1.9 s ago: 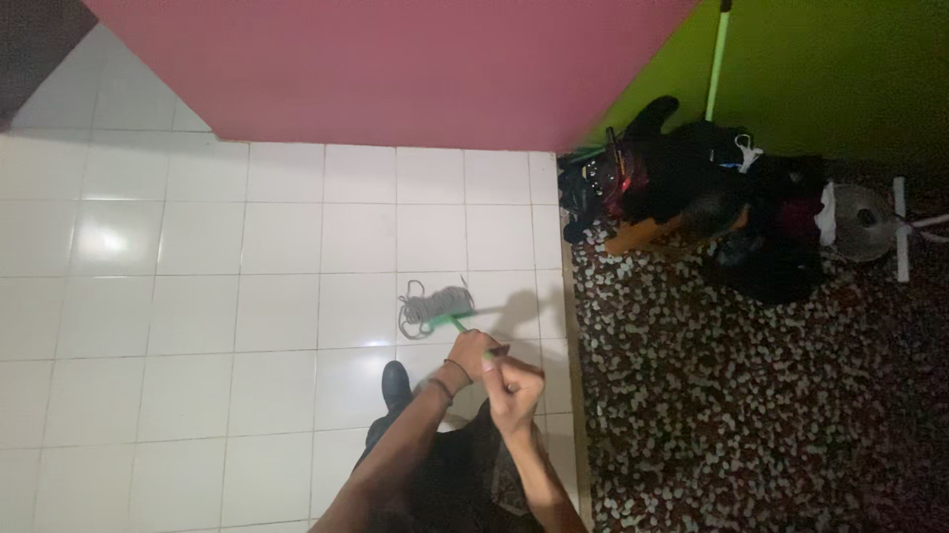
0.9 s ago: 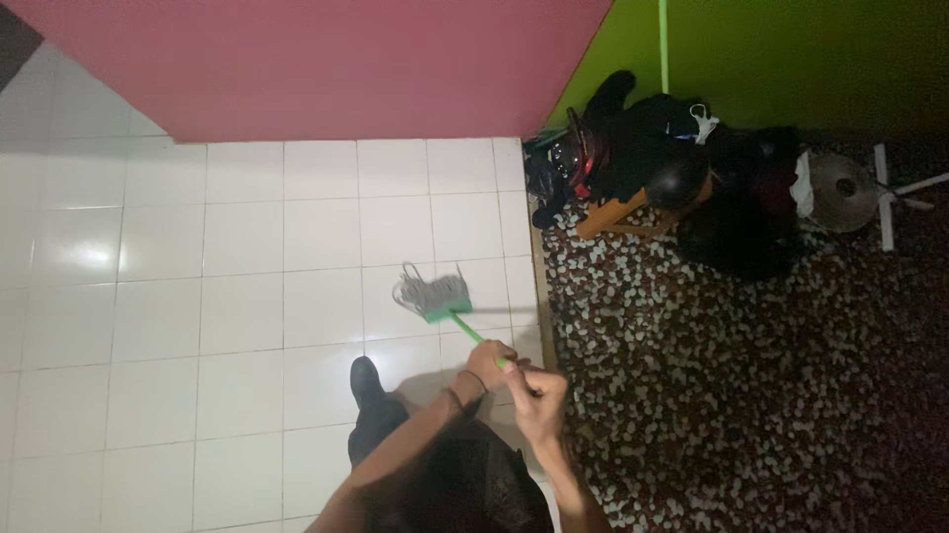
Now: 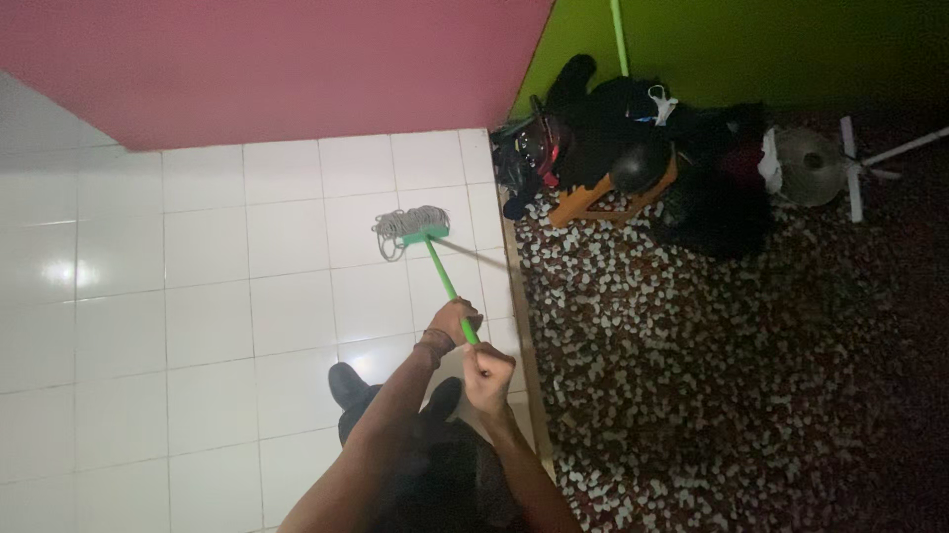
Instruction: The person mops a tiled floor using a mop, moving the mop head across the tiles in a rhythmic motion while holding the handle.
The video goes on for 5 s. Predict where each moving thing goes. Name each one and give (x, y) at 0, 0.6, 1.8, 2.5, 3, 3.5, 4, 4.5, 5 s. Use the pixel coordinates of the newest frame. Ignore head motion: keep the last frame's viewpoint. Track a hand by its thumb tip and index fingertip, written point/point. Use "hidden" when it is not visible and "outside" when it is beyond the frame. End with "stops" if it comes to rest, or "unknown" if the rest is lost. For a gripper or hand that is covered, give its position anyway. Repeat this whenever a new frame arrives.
green-handled mop with grey string head: (437, 262) (476, 318) (412, 255) (305, 257) (326, 274) (475, 278) (530, 260) (445, 230) (474, 242)
left hand: (483, 320)/(473, 328) (533, 356)/(515, 357) (462, 311)/(455, 311) (377, 308)/(376, 312) (397, 315)/(383, 324) (513, 331)/(502, 330) (574, 316)/(566, 301) (506, 272)/(500, 281) (535, 282)/(519, 292)
right hand: (468, 345)/(481, 369) (518, 342)/(519, 371) (437, 320)/(452, 342) (345, 361)/(376, 372) (351, 351)/(375, 367) (459, 328)/(479, 356) (563, 320)/(578, 350) (532, 297)/(544, 319) (552, 287)/(557, 316)

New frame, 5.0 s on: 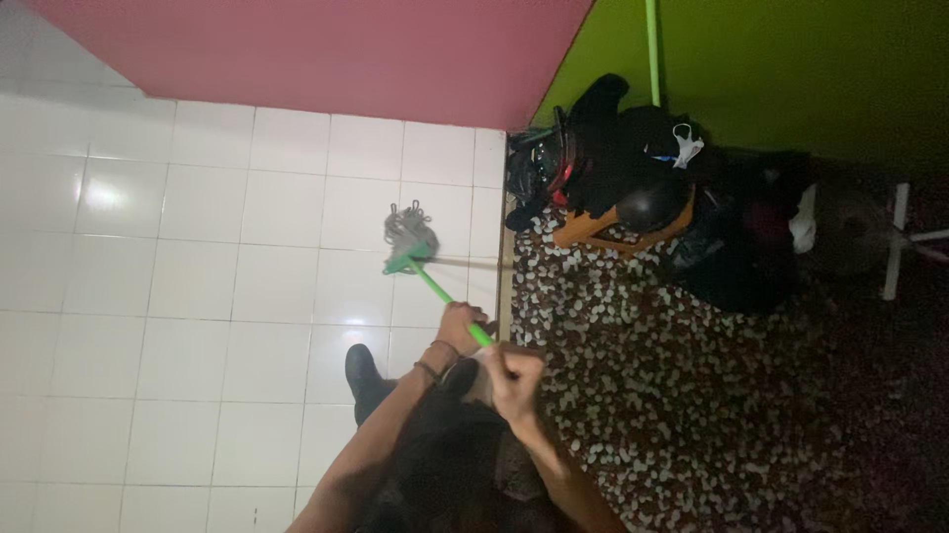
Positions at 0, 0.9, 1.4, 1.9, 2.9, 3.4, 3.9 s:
green-handled mop with grey string head: (429, 280) (510, 246) (495, 314) (504, 289) (493, 254) (501, 304) (495, 255)
left hand: (495, 324)/(477, 331) (575, 314)/(561, 315) (554, 367)/(538, 360) (566, 357)/(565, 344) (522, 326)/(529, 309) (548, 365)/(533, 357) (532, 331)/(520, 317)
right hand: (492, 351)/(496, 380) (606, 376)/(596, 404) (563, 372)/(562, 403) (584, 407)/(568, 433) (532, 342)/(534, 371) (560, 377)/(556, 412) (538, 343)/(535, 371)

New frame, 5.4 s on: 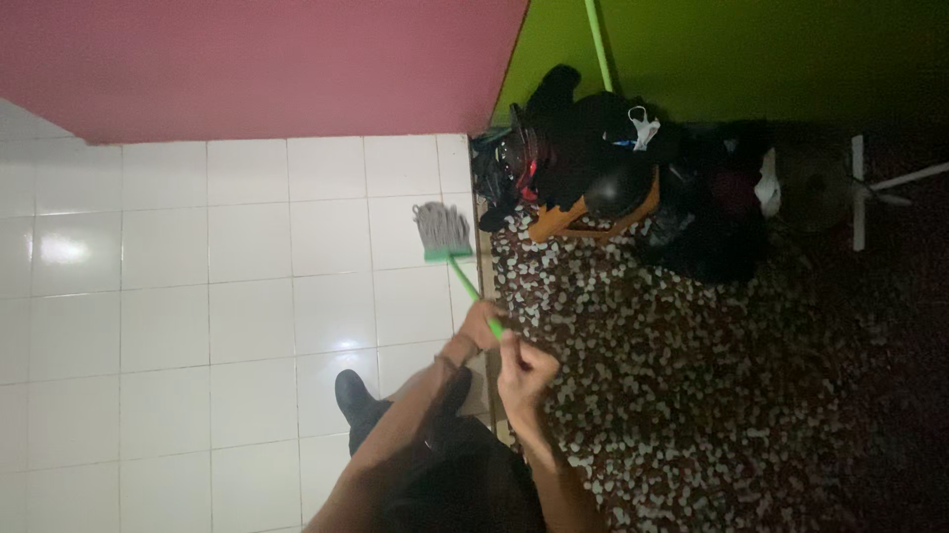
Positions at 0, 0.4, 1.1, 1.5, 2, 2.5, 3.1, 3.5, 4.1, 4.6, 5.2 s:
green-handled mop with grey string head: (461, 275) (461, 307) (479, 278) (469, 268) (465, 262) (471, 291) (458, 241) (471, 289) (467, 248) (468, 304) (456, 257)
left hand: (513, 333)/(494, 328) (520, 349)/(500, 347) (534, 341)/(517, 332) (510, 339)/(500, 331) (507, 331)/(499, 324) (512, 359)/(505, 352) (497, 305)/(501, 298) (518, 352)/(502, 348) (503, 314)/(500, 310) (517, 360)/(505, 354) (500, 320)/(493, 314)
right hand: (507, 335)/(504, 367) (510, 356)/(513, 380) (540, 377)/(528, 392) (504, 359)/(509, 390) (509, 345)/(516, 377) (522, 383)/(519, 420) (495, 323)/(501, 358) (511, 367)/(513, 404) (508, 326)/(510, 364) (520, 367)/(525, 408) (498, 332)/(499, 363)

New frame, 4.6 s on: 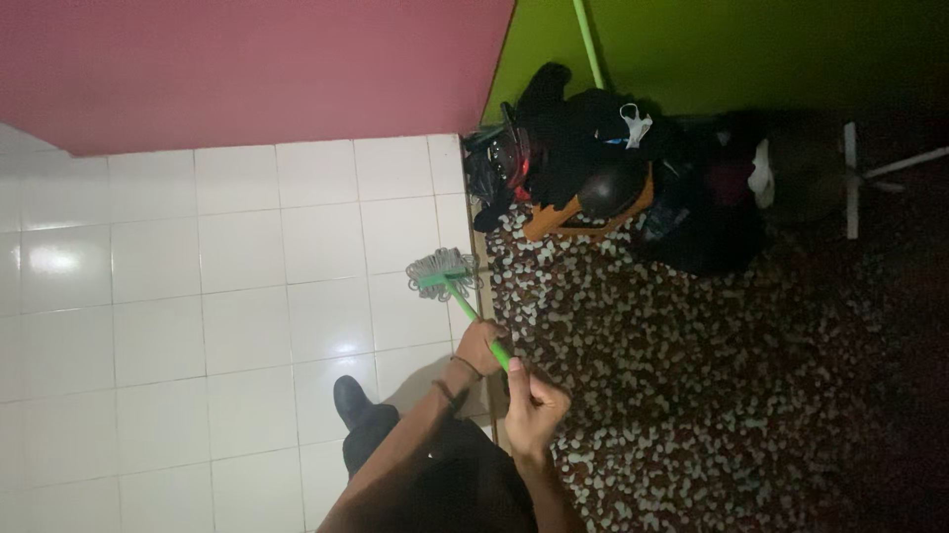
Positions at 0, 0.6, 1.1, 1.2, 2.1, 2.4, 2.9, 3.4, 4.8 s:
green-handled mop with grey string head: (463, 302) (449, 255) (459, 304) (458, 290) (449, 329) (449, 311) (445, 297) (444, 377) (431, 370)
left hand: (514, 356)/(502, 350) (497, 316)/(490, 310) (520, 347)/(508, 344) (516, 336)/(506, 331) (521, 354)/(509, 352) (512, 352)/(500, 348) (507, 350)/(499, 345) (516, 409)/(503, 403) (486, 412)/(475, 406)
right hand: (516, 364)/(522, 404) (493, 329)/(495, 360) (528, 354)/(515, 388) (526, 350)/(514, 381) (514, 349)/(521, 391) (514, 361)/(514, 402) (508, 363)/(508, 394) (512, 431)/(513, 471) (481, 450)/(485, 488)

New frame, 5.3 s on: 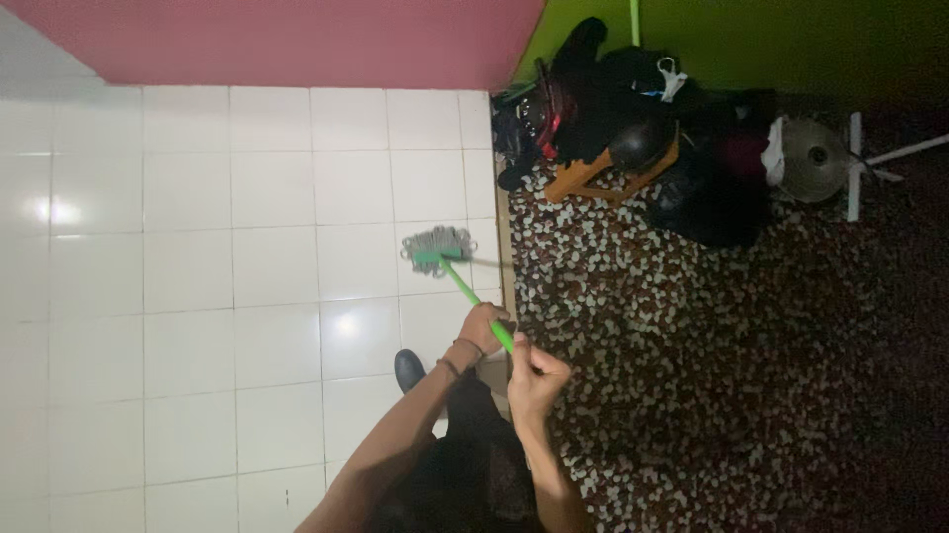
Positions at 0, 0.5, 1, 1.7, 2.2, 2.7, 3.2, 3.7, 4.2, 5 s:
green-handled mop with grey string head: (461, 284) (414, 295) (392, 257) (388, 294) (383, 252) (375, 295) (330, 263) (309, 267) (276, 300) (275, 274)
left hand: (512, 328)/(503, 329) (478, 337)/(465, 334) (456, 303)/(444, 307) (462, 314)/(451, 320) (447, 295)/(435, 300) (441, 308)/(433, 312) (406, 306)/(402, 305) (392, 313)/(387, 315) (363, 328)/(358, 328) (356, 312)/(350, 315)
right hand: (522, 335)/(522, 371) (471, 338)/(476, 373) (442, 318)/(450, 350) (448, 344)/(465, 357) (429, 312)/(440, 337) (418, 303)/(432, 332) (374, 315)/(386, 342) (357, 327)/(371, 358) (298, 332)/(309, 352) (301, 326)/(312, 351)

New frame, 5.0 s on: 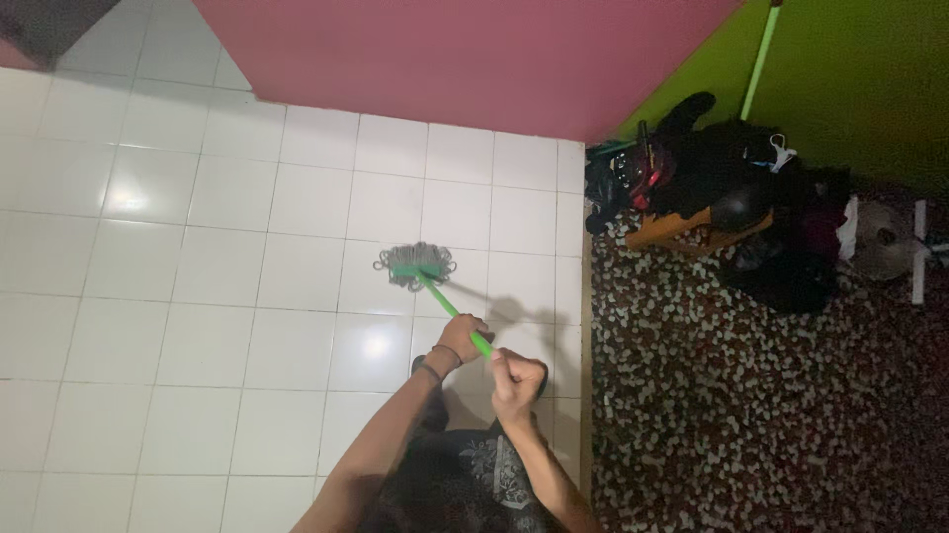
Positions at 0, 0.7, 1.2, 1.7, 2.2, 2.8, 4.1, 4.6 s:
green-handled mop with grey string head: (440, 298) (434, 299) (420, 292) (417, 323) (403, 286) (432, 327) (486, 337) (510, 305)
left hand: (490, 339)/(482, 341) (486, 342)/(480, 341) (475, 330)/(468, 335) (479, 344)/(470, 349) (459, 324)/(456, 324) (498, 352)/(483, 355) (538, 357)/(523, 358) (547, 352)/(540, 351)
right hand: (497, 352)/(505, 377) (495, 355)/(500, 379) (481, 346)/(491, 372) (479, 344)/(491, 373) (462, 338)/(475, 362) (498, 349)/(502, 379) (554, 347)/(560, 378) (574, 363)/(580, 391)

